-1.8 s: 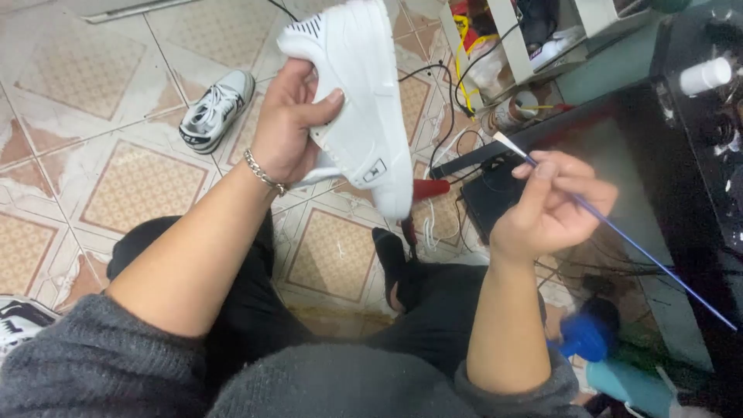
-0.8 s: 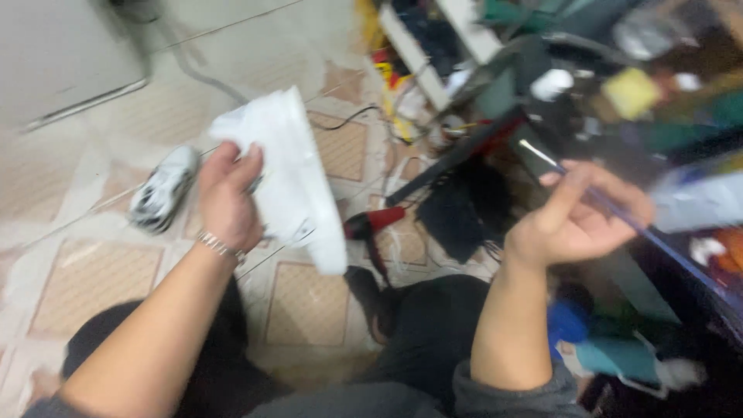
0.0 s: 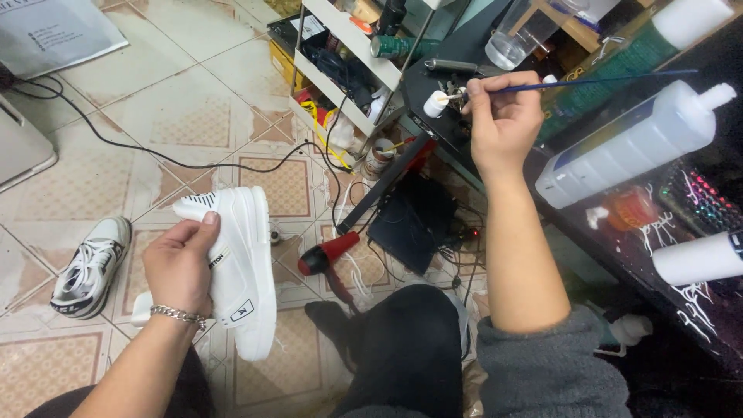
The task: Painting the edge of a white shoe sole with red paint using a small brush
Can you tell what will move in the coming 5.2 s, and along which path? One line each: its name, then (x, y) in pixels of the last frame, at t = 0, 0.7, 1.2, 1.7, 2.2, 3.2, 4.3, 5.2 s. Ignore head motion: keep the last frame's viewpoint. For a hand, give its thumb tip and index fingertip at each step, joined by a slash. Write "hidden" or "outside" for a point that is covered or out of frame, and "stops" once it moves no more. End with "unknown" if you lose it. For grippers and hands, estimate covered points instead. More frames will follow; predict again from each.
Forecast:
white sneaker: (238, 265) (238, 276) (267, 258) (252, 251) (248, 249) (245, 248) (245, 254) (246, 257)
small paintbrush with long blue handle: (567, 84) (571, 80) (460, 169) (388, 245) (377, 247) (379, 243) (387, 240) (394, 242)
left hand: (210, 219)/(218, 227) (215, 227)/(220, 234) (239, 203)/(248, 207) (220, 197)/(235, 200) (219, 196)/(234, 209) (218, 192)/(227, 212) (234, 194)/(238, 216) (244, 198)/(246, 216)
right hand: (474, 85)/(494, 85) (488, 75)/(509, 79) (428, 149)/(444, 150) (313, 239)/(334, 240) (303, 238)/(325, 239) (305, 235)/(326, 235) (310, 231)/(328, 233) (313, 238)/(332, 238)

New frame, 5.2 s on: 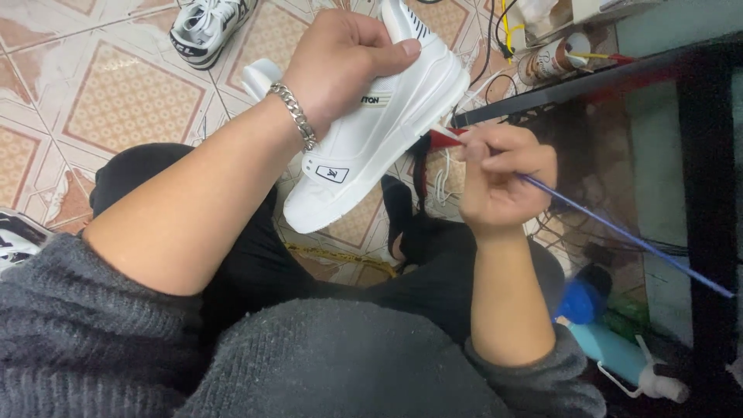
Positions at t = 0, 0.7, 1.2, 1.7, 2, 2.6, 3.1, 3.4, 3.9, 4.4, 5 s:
white sneaker: (374, 121) (372, 121) (375, 116) (375, 118) (374, 116) (374, 118) (373, 120) (372, 119) (372, 122) (351, 124) (354, 120)
small paintbrush with long blue handle: (580, 209) (566, 206) (533, 228) (544, 219) (544, 217) (559, 200) (567, 199) (541, 201) (592, 201) outside outside
left hand: (411, 48)/(399, 73) (413, 51)/(397, 78) (404, 38)/(393, 65) (403, 38)/(393, 66) (405, 41)/(391, 68) (407, 42)/(393, 70) (410, 47)/(396, 71) (410, 52)/(400, 71) (411, 59)/(392, 80) (376, 58)/(364, 80) (374, 59)/(366, 79)
right hand: (471, 145)/(500, 160) (451, 146)/(476, 162) (441, 146)/(470, 165) (458, 137)/(485, 156) (451, 139)/(480, 157) (458, 134)/(491, 147) (456, 134)/(486, 147) (446, 135)/(467, 148) (494, 118)/(520, 135) outside outside

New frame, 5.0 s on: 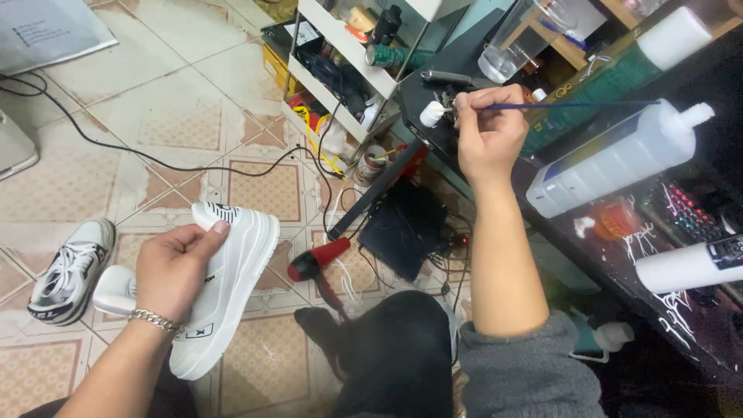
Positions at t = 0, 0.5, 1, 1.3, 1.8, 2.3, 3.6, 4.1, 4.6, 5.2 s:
small paintbrush with long blue handle: (555, 104) (569, 107) (444, 194) (395, 234) (391, 243) (382, 249) (366, 290) (370, 290) (378, 272) (387, 265)
left hand: (220, 230)/(224, 244) (218, 231)/(221, 248) (228, 214)/(224, 242) (220, 213)/(223, 235) (220, 215)/(224, 222) (225, 213)/(228, 229) (232, 213)/(230, 238) stops
right hand: (463, 99)/(482, 105) (482, 91)/(503, 100) (384, 174)/(405, 180) (331, 229)/(353, 230) (325, 232)/(347, 234) (309, 248)/(330, 246) (281, 281)/(294, 288) (279, 275)/(294, 286) (295, 258)/(305, 266) (303, 263)/(321, 268)

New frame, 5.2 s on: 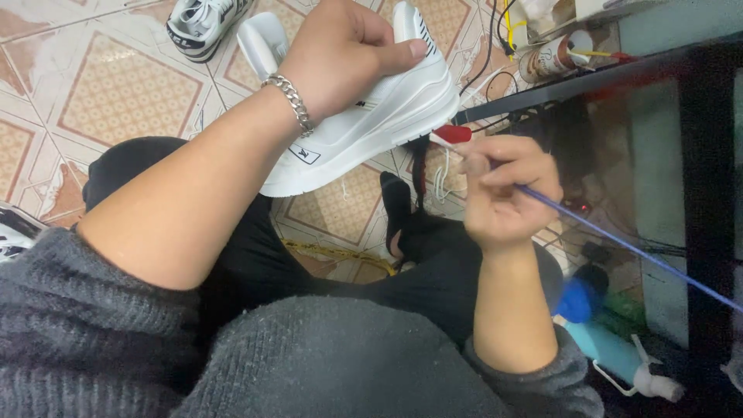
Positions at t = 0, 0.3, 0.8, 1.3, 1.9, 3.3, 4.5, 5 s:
small paintbrush with long blue handle: (586, 223) (598, 216) (603, 192) (593, 216) (556, 236) (604, 205) (566, 224) (569, 221)
right hand: (471, 159)/(493, 177) (496, 147)/(520, 165) (501, 146)/(526, 163) (486, 146)/(507, 161) (452, 152)/(465, 176) (488, 141)/(512, 155) (462, 153)/(477, 168) (467, 144)/(481, 162)

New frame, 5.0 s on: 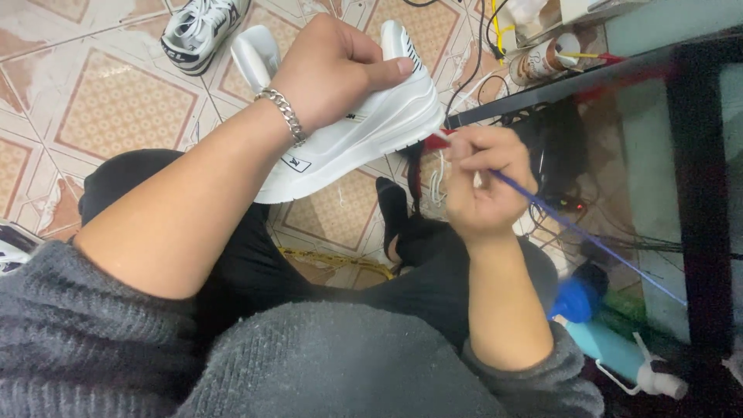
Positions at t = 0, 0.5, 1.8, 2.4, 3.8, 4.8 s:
small paintbrush with long blue handle: (560, 218) (580, 209) (600, 190) (604, 187) (564, 225) (541, 223)
left hand: (402, 70)/(388, 83) (403, 71)/(393, 79) (404, 72)/(388, 86) (401, 71)/(386, 88) (398, 56)/(384, 82) (401, 64)/(376, 97)
right hand: (456, 146)/(470, 163) (465, 149)/(490, 166) (494, 138)/(517, 153) (491, 143)/(518, 158) (462, 157)/(479, 174) (447, 157)/(460, 170)

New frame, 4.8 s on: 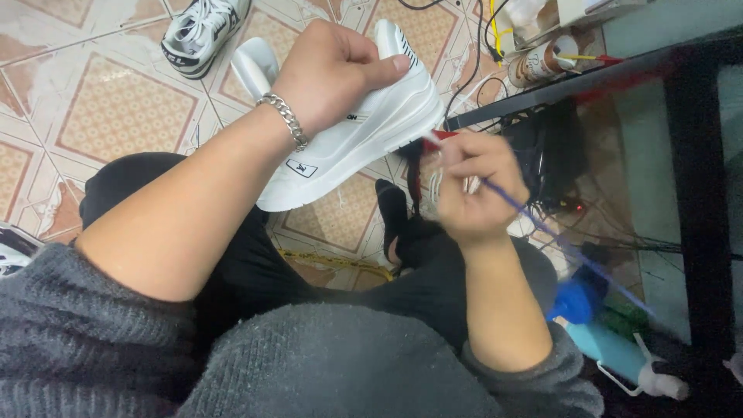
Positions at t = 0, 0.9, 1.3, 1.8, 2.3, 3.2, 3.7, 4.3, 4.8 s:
white sneaker: (351, 128) (351, 127) (350, 127) (351, 128) (352, 128) (350, 100) (335, 115) (331, 118) (330, 126)
small paintbrush with long blue handle: (539, 223) (554, 219) (562, 214) (536, 224) (575, 204) outside outside outside outside
left hand: (399, 66)/(374, 99) (401, 68)/(381, 95) (401, 72)/(384, 92) (399, 69)/(384, 92) (400, 72)/(382, 96) (369, 65)/(346, 82) (357, 71)/(332, 94) (346, 75)/(327, 100) (355, 90)/(327, 107)
right hand: (445, 158)/(458, 171) (448, 152)/(467, 173) (458, 154)/(478, 170) (434, 164)/(448, 183) (469, 144)/(488, 157) (742, 166)/(736, 202) outside outside outside

